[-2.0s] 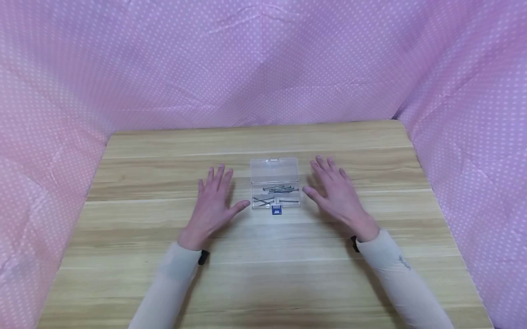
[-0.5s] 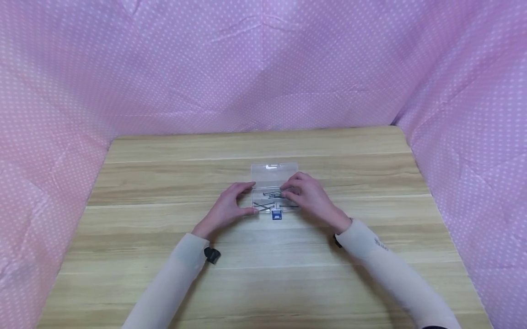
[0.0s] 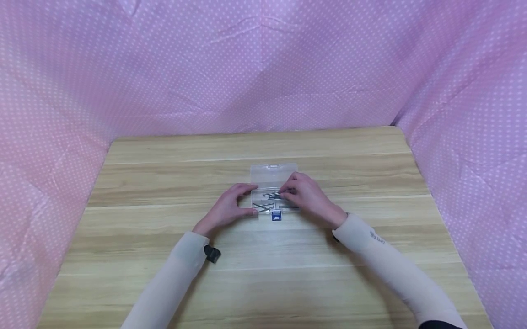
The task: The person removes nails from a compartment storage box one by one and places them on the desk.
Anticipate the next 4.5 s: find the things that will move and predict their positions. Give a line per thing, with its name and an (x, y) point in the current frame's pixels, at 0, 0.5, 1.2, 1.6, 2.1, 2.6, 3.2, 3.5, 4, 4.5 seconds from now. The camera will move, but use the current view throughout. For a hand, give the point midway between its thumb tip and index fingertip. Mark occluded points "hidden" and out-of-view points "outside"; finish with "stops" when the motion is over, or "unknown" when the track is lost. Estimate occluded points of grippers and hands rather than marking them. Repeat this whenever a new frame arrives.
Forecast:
metal nail: hidden hidden hidden hidden hidden hidden (288, 189) (297, 186) (312, 183) (322, 183)
right hand: (279, 197) (276, 198) (277, 198) (277, 199) (278, 198) (278, 194) (283, 191) (292, 188) (309, 186) (318, 185)

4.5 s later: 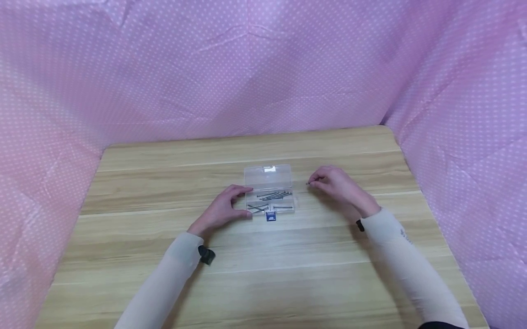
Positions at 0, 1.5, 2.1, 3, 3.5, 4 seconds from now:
right hand: (310, 185) (311, 188) (312, 185) (288, 201) (280, 207) (277, 210)

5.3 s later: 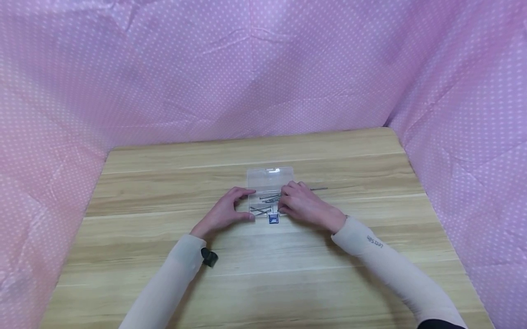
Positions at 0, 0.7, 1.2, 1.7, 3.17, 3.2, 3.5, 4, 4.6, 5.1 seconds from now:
metal nail: hidden hidden hidden (292, 198) (318, 191) stops
right hand: (279, 211) (278, 211) (280, 208) (287, 203) (313, 193) stops

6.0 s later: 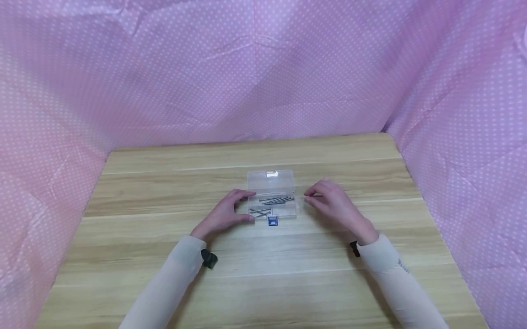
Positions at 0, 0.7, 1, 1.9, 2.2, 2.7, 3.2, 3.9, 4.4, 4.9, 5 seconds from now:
left hand: (253, 207) (253, 207) (253, 207) (252, 206) (257, 212) (262, 215) (263, 216) (262, 216) (258, 214) (251, 209) (249, 208)
right hand: (305, 200) (290, 206) stops

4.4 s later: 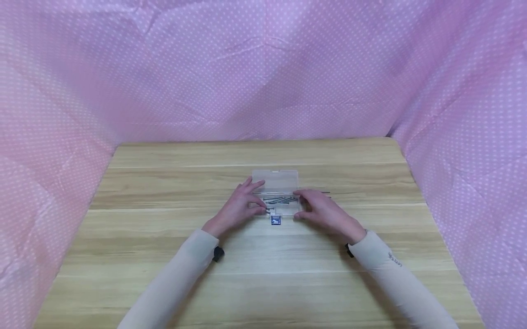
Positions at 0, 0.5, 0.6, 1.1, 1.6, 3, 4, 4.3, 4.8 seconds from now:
metal nail: hidden (253, 203) (252, 203) (241, 201) (232, 199) (233, 203) hidden hidden hidden
left hand: (263, 213) (256, 207) (254, 207) (244, 204) (234, 202) (234, 206) (239, 203) (248, 205) (258, 210)

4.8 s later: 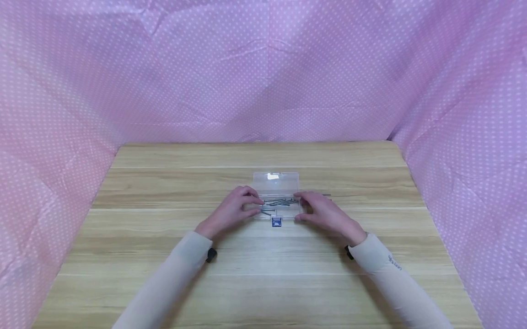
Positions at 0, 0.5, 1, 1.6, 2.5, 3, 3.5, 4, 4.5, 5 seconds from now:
metal nail: hidden hidden hidden hidden hidden hidden (262, 209) (258, 207) (248, 207) (240, 207)
left hand: (259, 210) (264, 212) (264, 215) (266, 217) (266, 216) (266, 214) (265, 211) (261, 209) (251, 211) (242, 211)

